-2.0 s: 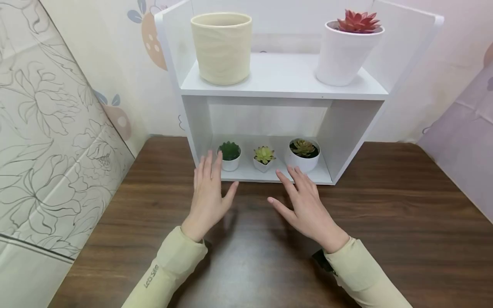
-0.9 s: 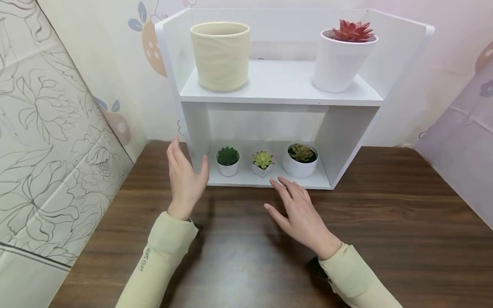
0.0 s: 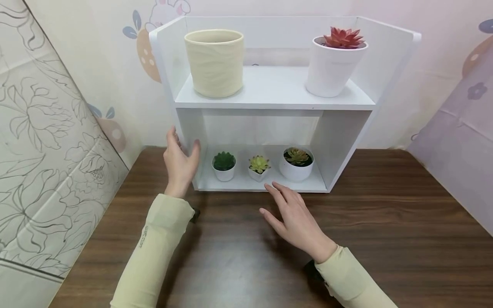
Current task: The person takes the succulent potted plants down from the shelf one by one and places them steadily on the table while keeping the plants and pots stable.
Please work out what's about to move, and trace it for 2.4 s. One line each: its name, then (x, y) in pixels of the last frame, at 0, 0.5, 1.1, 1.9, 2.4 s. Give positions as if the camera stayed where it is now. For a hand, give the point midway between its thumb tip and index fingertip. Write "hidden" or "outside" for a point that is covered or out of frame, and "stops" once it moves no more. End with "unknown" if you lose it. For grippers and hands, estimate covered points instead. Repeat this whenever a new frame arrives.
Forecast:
right hand: (271, 199) (272, 193) (277, 165) (264, 113) (251, 81)

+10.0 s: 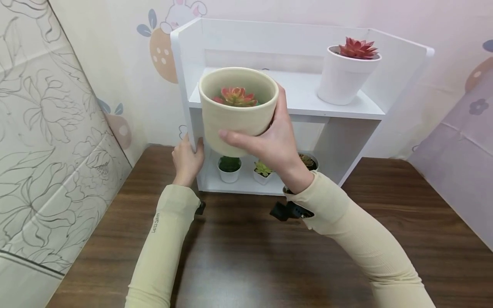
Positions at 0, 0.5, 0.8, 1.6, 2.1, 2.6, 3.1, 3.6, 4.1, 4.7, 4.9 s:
cream ceramic pot with orange-green succulent: (238, 110) (239, 127) (242, 135) (245, 155) (244, 168) (242, 182) (240, 192) (237, 200) (234, 206) (234, 208) (233, 210)
right hand: (247, 103) (250, 120) (251, 130) (253, 151) (253, 165) (251, 181) (249, 191) (247, 199) (244, 204) (243, 206) (242, 208)

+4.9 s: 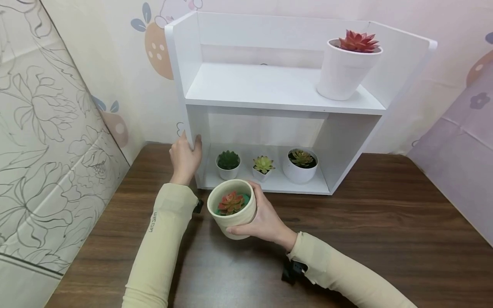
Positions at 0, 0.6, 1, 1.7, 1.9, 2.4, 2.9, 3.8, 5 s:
right hand: (241, 206) (241, 208) (242, 209) (244, 210) (244, 211) (244, 210) (245, 209) (251, 198) (256, 189)

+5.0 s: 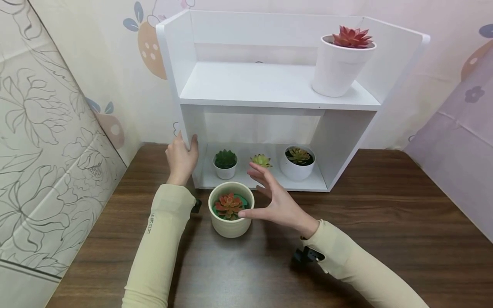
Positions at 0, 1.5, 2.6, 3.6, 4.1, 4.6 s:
right hand: (253, 187) (259, 164) (282, 138) (315, 118) (338, 107) (356, 97)

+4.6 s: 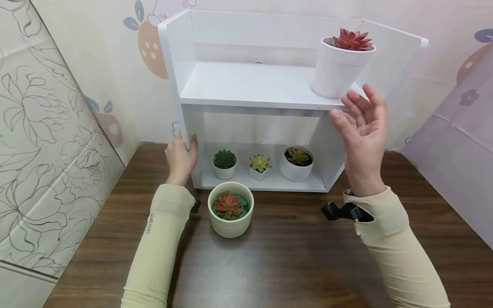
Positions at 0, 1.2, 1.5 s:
right hand: (356, 99) (365, 77) (366, 74)

